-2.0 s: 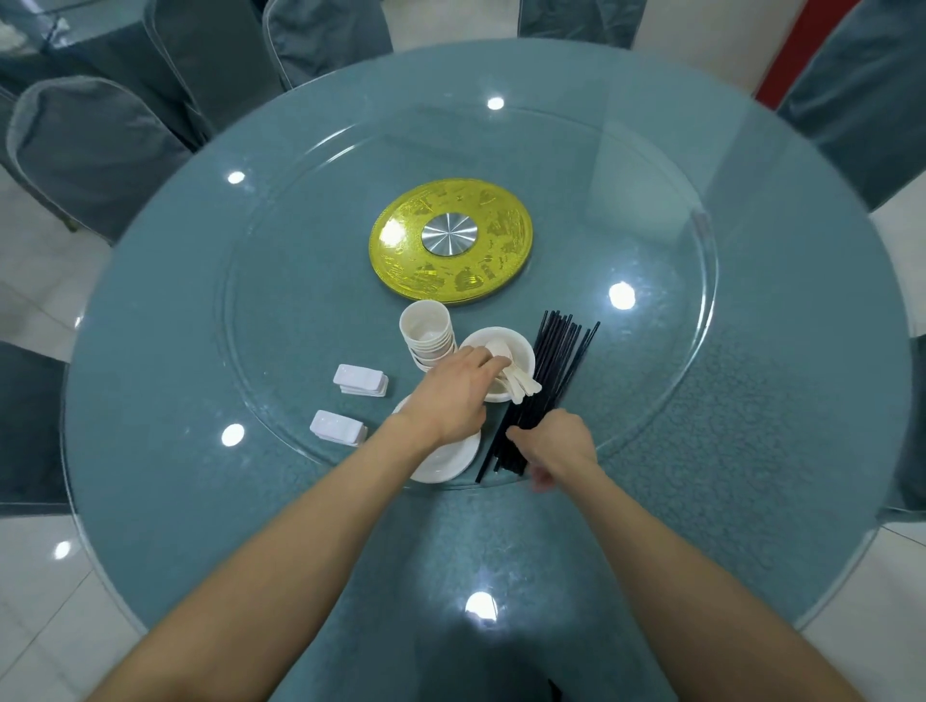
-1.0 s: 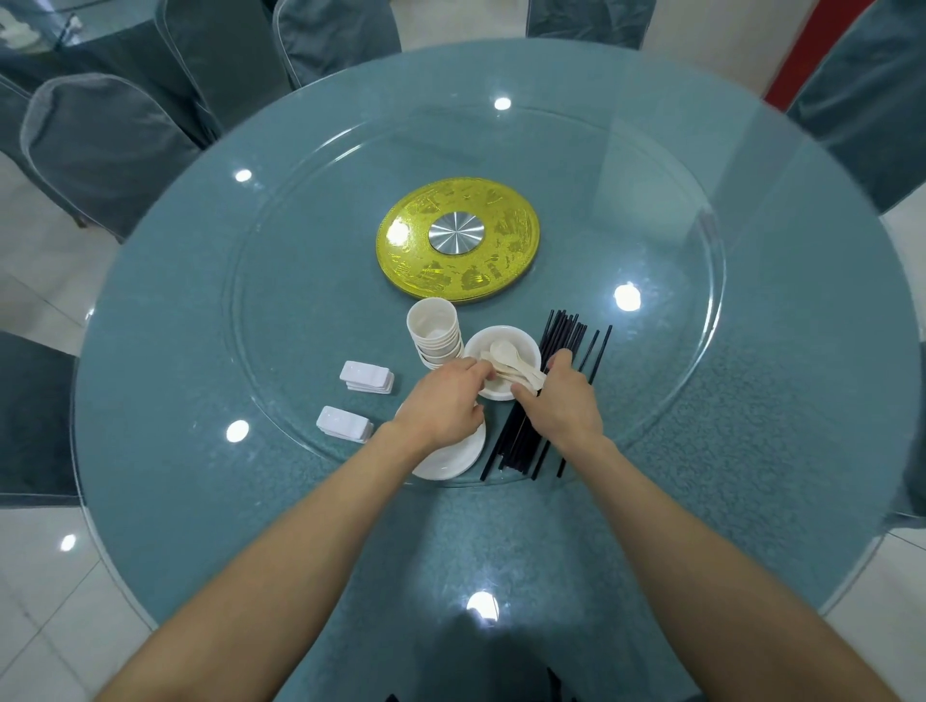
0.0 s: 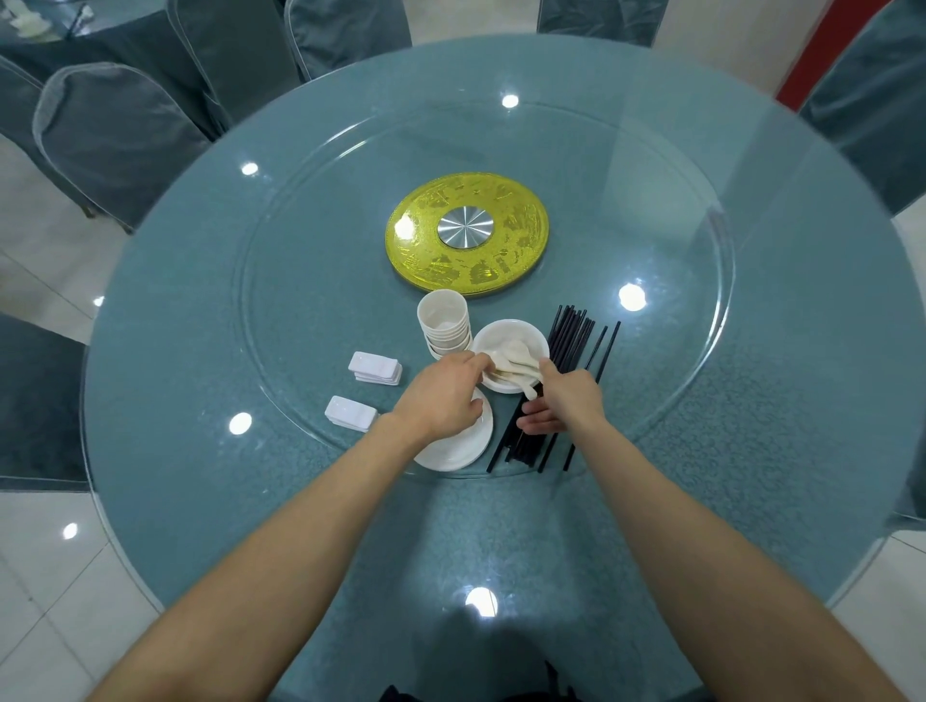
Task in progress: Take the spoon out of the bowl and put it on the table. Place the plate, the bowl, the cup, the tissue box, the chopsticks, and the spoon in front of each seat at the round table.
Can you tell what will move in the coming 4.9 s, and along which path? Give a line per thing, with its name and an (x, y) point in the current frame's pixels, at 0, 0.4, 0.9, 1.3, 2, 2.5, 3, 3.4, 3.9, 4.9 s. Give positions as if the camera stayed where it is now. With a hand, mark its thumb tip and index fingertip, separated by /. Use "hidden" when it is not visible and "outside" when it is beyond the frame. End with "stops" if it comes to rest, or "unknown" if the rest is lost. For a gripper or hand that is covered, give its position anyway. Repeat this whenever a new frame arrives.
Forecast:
bunch of white spoons: (518, 365) (517, 365) (519, 357) (589, 337) (606, 376) (609, 385) (609, 387) (595, 383) stops
left hand: (474, 399)/(487, 372) (474, 403)/(486, 374) (475, 399)/(488, 369) (498, 400)/(512, 372) (509, 408)/(522, 386) (495, 404)/(509, 383) (476, 415)/(488, 392) (469, 413)/(481, 392) (440, 415)/(443, 393) (415, 451)/(404, 434)
right hand: (544, 363)/(540, 395) (554, 365)/(551, 373) (557, 368)/(545, 379) (624, 371)/(620, 377) (610, 410)/(609, 419) (600, 404)/(602, 430) (607, 411)/(626, 420) (581, 407)/(602, 417) (593, 403)/(609, 405) (482, 434)/(497, 429)

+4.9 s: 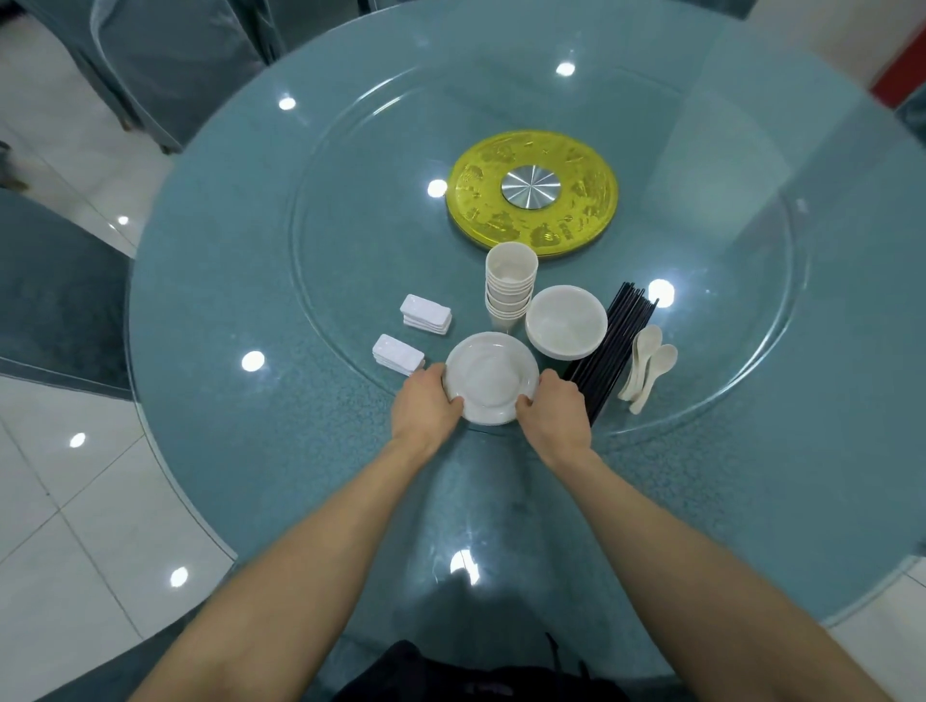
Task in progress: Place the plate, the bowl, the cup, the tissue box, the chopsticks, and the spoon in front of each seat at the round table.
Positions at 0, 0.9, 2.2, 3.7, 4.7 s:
small white plate: (491, 376) (355, 458) (317, 452) stops
stack of white paper cups: (509, 284) (509, 284) (509, 284) (509, 284) (487, 287)
left hand: (459, 402)/(448, 384) (321, 471)/(318, 457) (357, 380)/(361, 344) (510, 330)/(502, 264) (496, 334)/(487, 292)
right hand: (528, 396)/(542, 394) (408, 467)/(412, 453) (521, 380)/(545, 384) (531, 338)/(545, 343) (530, 324)/(572, 298)

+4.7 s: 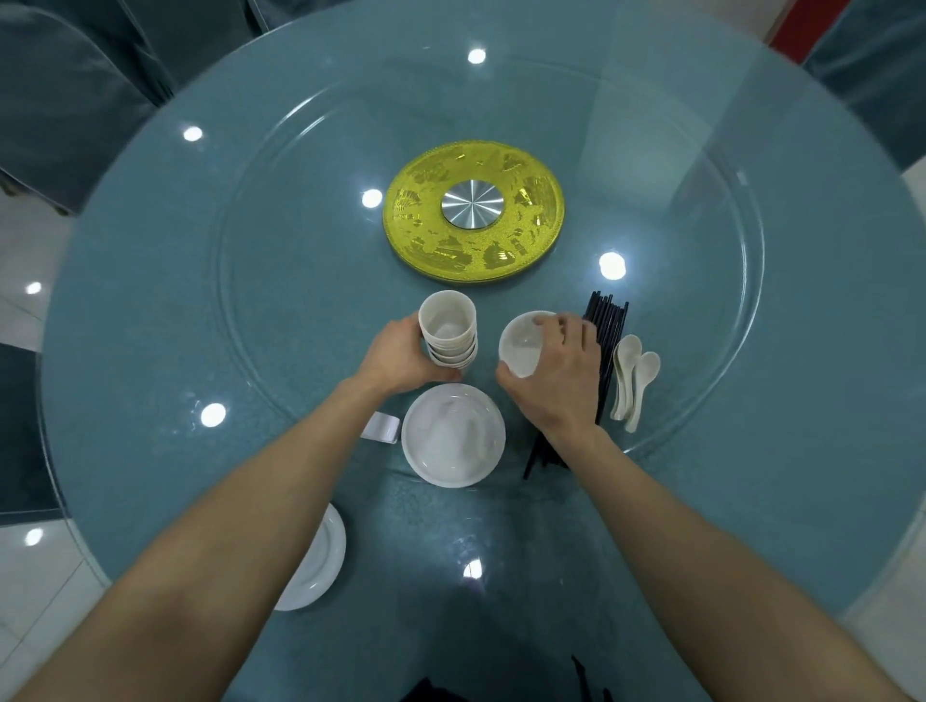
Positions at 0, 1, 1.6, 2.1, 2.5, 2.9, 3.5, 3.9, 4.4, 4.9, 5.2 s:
small white bowl: (534, 346) (534, 346) (534, 346) (534, 346) (534, 346) (522, 366) (523, 375) (523, 372) (480, 382) (323, 467) (279, 532)
left hand: (469, 379)/(449, 332) (446, 383)/(419, 318) (412, 418)/(378, 354) (339, 460)/(327, 437) (450, 407)/(444, 406) (495, 374)/(477, 381) (498, 394)/(490, 387) (498, 385)/(488, 378) (443, 397)/(435, 376) (288, 486)/(287, 460) (247, 547)/(242, 523)
right hand: (503, 362)/(541, 326) (471, 395)/(542, 313) (504, 414)/(538, 374) (459, 454)/(470, 447) (534, 393)/(548, 395) (541, 362)/(572, 356) (550, 388)/(566, 371) (551, 376)/(565, 362) (527, 377)/(535, 362) (375, 456)/(383, 431) (335, 531)/(335, 505)

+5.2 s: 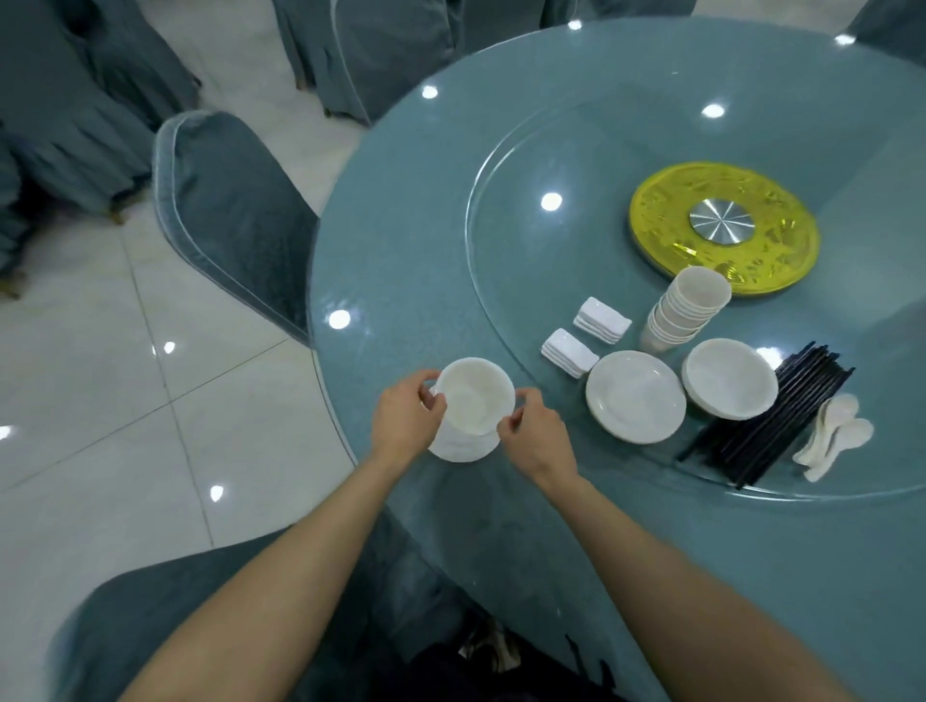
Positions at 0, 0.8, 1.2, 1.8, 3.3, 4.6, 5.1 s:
small white bowl: (473, 395) (463, 411) stops
small white rectangular chopstick rest: (570, 349) (570, 349) (565, 348) (531, 443) (525, 458) stops
pair of black chopsticks: hidden hidden hidden hidden hidden (859, 388) (673, 363)
left hand: (440, 395)/(440, 377) (440, 384)/(429, 366) (457, 367)/(448, 348) (463, 383)/(462, 365) (646, 430)/(650, 426) (727, 424)/(726, 427) (674, 382)/(670, 383)
right hand: (509, 420)/(514, 402) (560, 371)/(572, 361) (567, 361)/(587, 353) (540, 454)/(549, 453) (753, 470)/(762, 487) (759, 452)/(759, 461) (658, 460)/(663, 460)

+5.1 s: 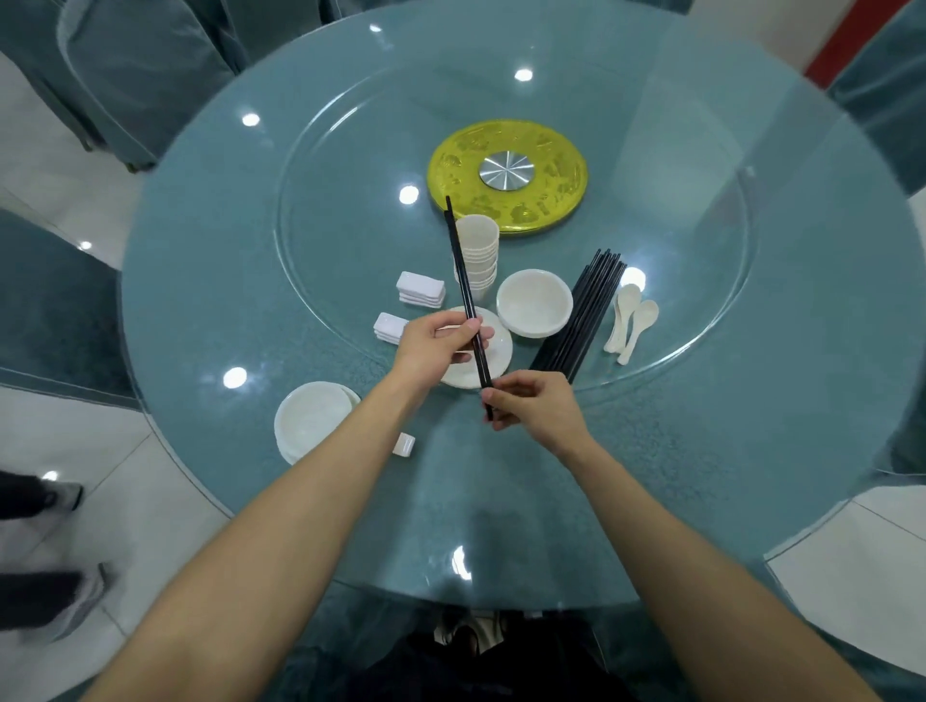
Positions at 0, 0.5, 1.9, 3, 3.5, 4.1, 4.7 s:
pair of black chopsticks: (469, 307) (402, 326) (347, 355) (383, 483) (390, 478) stops
left hand: (475, 323)/(477, 325) (413, 338)/(418, 343) (364, 394)/(352, 395) (378, 513)/(371, 515) (383, 507)/(378, 506) (407, 453)/(401, 453) (524, 366)/(514, 367)
right hand: (485, 395)/(488, 393) (438, 422)/(444, 416) (371, 455)/(380, 453) (435, 481)/(446, 473) (444, 473)/(454, 468) (474, 440)/(480, 438) (606, 375)/(607, 381)

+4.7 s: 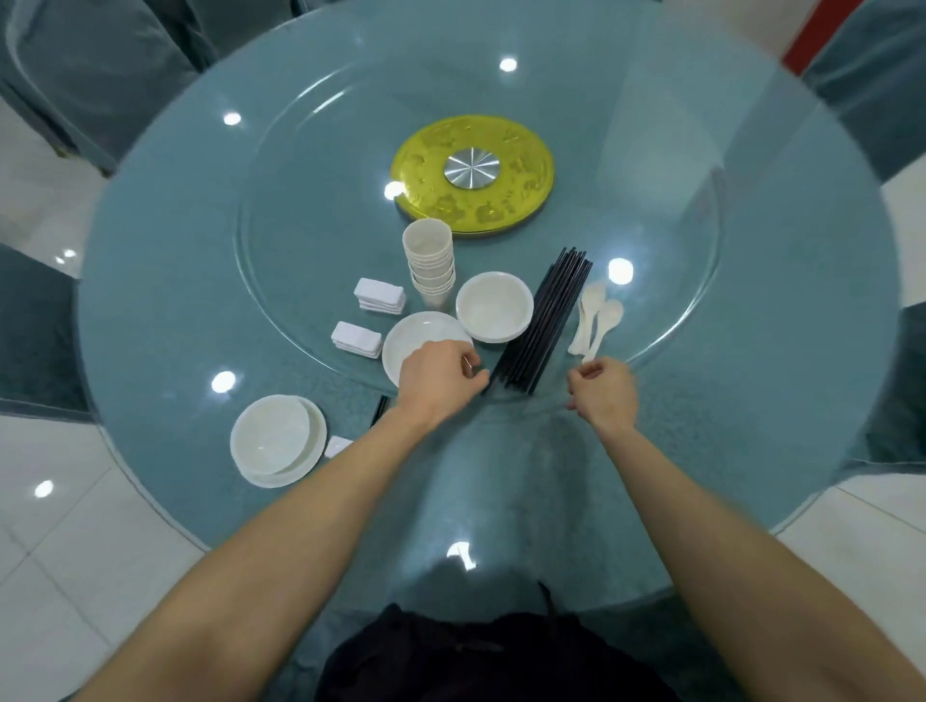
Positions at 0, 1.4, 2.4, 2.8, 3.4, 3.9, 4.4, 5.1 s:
white soup spoon: (603, 327) (524, 322) (340, 435) (340, 450) (337, 447) (334, 465) stops
stack of white paper cups: (430, 261) (430, 261) (430, 261) (430, 261) (430, 261) (430, 261) (437, 255) (407, 241)
left hand: (484, 372)/(475, 372) (494, 344)/(495, 352) (328, 473)/(331, 471) (319, 489)/(323, 496) (324, 469)/(322, 478) (396, 340)/(366, 298) (450, 295)/(435, 205) (420, 257)/(381, 197)
right hand: (573, 377)/(574, 383) (533, 355)/(535, 371) (395, 436)/(403, 416) (400, 438)/(409, 424) (407, 422)/(413, 410) (447, 357)/(456, 343) (481, 315)/(489, 301) (439, 294)/(466, 254)

